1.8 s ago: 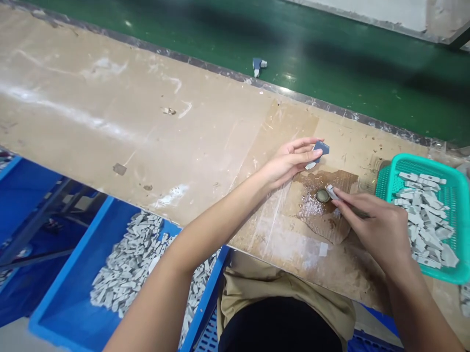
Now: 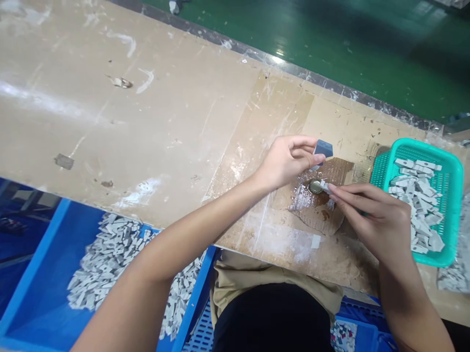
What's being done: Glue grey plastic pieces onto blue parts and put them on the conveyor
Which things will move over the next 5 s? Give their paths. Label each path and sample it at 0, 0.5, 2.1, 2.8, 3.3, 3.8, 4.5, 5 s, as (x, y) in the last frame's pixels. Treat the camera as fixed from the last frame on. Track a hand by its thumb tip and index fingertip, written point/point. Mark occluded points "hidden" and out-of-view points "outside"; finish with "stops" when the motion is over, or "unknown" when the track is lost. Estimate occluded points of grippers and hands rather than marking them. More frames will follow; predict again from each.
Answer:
blue plastic part: (323, 149) (357, 179) hidden hidden hidden hidden hidden hidden
blue plastic part: hidden outside outside outside outside outside (370, 57) (438, 135)
small grey plastic piece: (325, 186) (370, 180) hidden hidden hidden hidden hidden hidden
left hand: (333, 160)/(327, 153) (340, 192)/(348, 181) unknown
right hand: (338, 197)/(330, 187) (372, 192)/(384, 180) unknown

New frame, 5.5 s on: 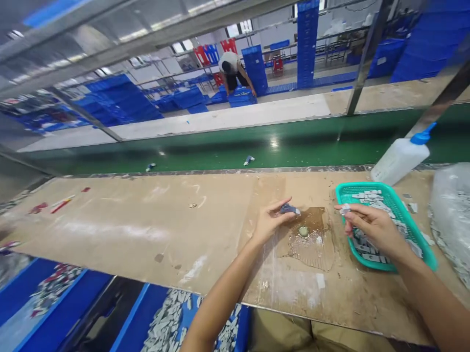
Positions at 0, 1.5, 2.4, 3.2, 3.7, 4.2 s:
blue plastic part: (288, 208) (296, 188) (290, 201) (307, 222) (307, 227) (301, 226)
small grey plastic piece: (344, 209) (342, 220) (319, 234) (322, 222) (314, 228) (303, 225)
left hand: (296, 215)/(292, 200) (283, 203)/(285, 190) (286, 205)/(284, 199) (305, 226)/(300, 218) (307, 229)/(303, 220) (304, 225)/(300, 219)
right hand: (343, 214)/(334, 213) (307, 231)/(301, 230) (309, 228)/(295, 224) (315, 221)/(303, 216) (309, 226)/(296, 222) (312, 226)/(293, 221)

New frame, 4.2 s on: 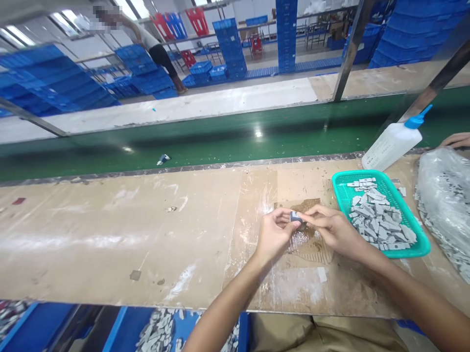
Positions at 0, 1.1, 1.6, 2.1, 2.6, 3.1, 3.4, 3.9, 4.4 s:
blue plastic part: (295, 217) (256, 174) (253, 153) (235, 155) stops
blue plastic part: hidden hidden (371, 134) (362, 133) (339, 152) (307, 199) (302, 201) (271, 204) (262, 206)
small grey plastic piece: (295, 214) (263, 175) (247, 165) (231, 156) stops
small grey plastic piece: hidden hidden (344, 200) (346, 198) (357, 196) (359, 196) (352, 198) (322, 214) (313, 225)
left hand: (305, 220)/(299, 214) (264, 172)/(263, 173) (294, 159)/(288, 142) (348, 143)/(337, 136) (323, 166)/(320, 152) (290, 201)/(280, 195) (293, 203)/(293, 194) (286, 198)/(283, 189) (281, 194)/(281, 185)
right hand: (312, 220)/(292, 217) (346, 210)/(338, 208) (351, 204)/(340, 205) (361, 204)/(341, 200) (357, 200)/(351, 194) (358, 200)/(355, 196) (345, 202)/(340, 203) (318, 218)/(314, 209) (311, 229)/(309, 221)

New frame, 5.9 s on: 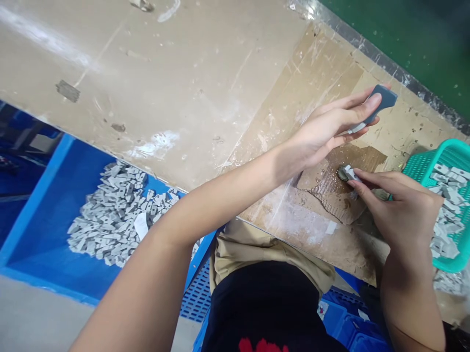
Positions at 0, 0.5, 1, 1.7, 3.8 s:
blue plastic part: (382, 99) (382, 100) (392, 95) outside (430, 39)
small grey plastic piece: (350, 173) (370, 169) (420, 165) hidden (436, 46)
left hand: (384, 106)/(393, 84) (381, 99)/(392, 99) (391, 104)/(376, 101) (384, 166)/(394, 153) (429, 46)/(429, 39)
right hand: (352, 181)/(353, 172) (363, 181)/(362, 162) (371, 178)/(366, 164) (428, 184)/(458, 168) unknown

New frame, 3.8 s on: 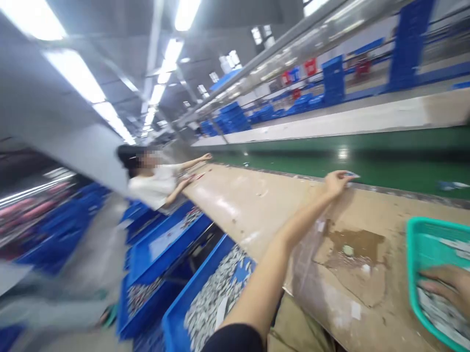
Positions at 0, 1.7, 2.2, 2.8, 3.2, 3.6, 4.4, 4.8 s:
blue plastic part: (348, 176) hidden hidden (274, 168) stops
blue plastic part: (448, 185) hidden hidden (341, 228) (346, 233) (348, 237) (335, 209) (340, 211)
small grey plastic piece: (355, 176) hidden hidden (276, 168) stops
small grey plastic piece: hidden hidden hidden (356, 234) (351, 238) (349, 236) (341, 238) (341, 241)

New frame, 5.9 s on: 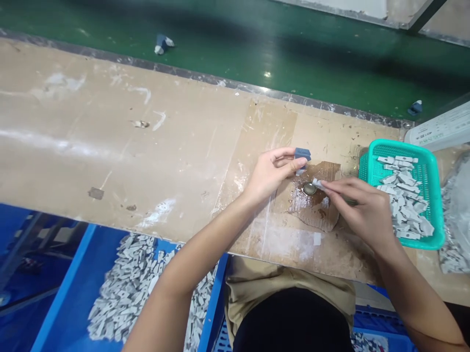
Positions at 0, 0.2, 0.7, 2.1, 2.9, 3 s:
blue plastic part: (302, 155) (316, 170) (333, 185) (292, 165) (290, 131) (289, 116)
small grey plastic piece: (318, 183) (343, 176) (335, 183) (292, 156) (296, 130) (294, 117)
left hand: (314, 161)/(308, 158) (324, 180)/(318, 171) (336, 202)/(329, 189) (291, 170)/(286, 155) (301, 132)/(286, 123) (298, 119)/(289, 111)
right hand: (330, 189)/(320, 184) (349, 184)/(343, 172) (346, 192)/(336, 180) (400, 170)/(383, 156) (378, 176)/(364, 177) (386, 171)/(367, 169)

